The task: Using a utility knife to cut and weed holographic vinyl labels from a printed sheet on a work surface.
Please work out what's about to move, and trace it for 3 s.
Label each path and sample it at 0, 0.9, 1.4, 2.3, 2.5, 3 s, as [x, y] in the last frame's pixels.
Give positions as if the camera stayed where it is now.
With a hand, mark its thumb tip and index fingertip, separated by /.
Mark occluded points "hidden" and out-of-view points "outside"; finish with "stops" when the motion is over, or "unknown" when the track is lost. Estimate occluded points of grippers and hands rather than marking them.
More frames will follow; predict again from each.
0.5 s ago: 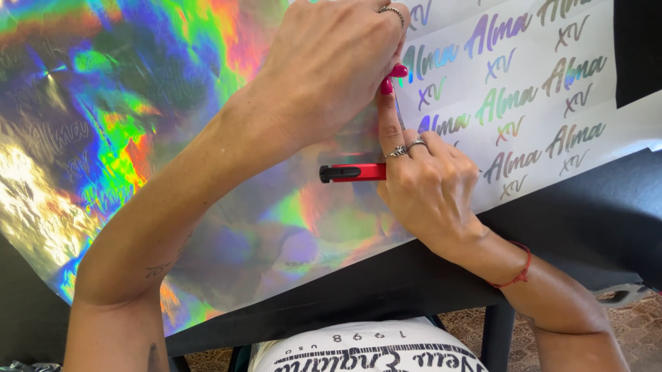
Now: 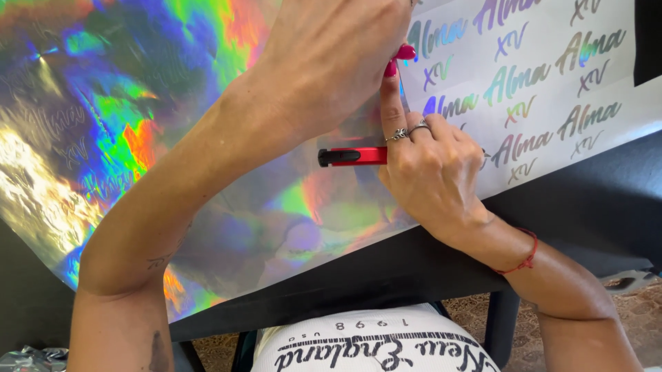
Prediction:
holographic vinyl sheet: [207, 129] [195, 134] [191, 127] [190, 122] stops
left hand: [358, 34]/[366, 40] [348, 55]/[368, 48] [351, 57]/[370, 48] [354, 65]/[376, 38] [353, 66]/[393, 12] [337, 51]/outside
right hand: [419, 135]/[387, 79] [419, 142]/[374, 81] [421, 149]/[376, 96] [422, 144]/[369, 86] [422, 138]/[367, 84] [403, 111]/[362, 86]

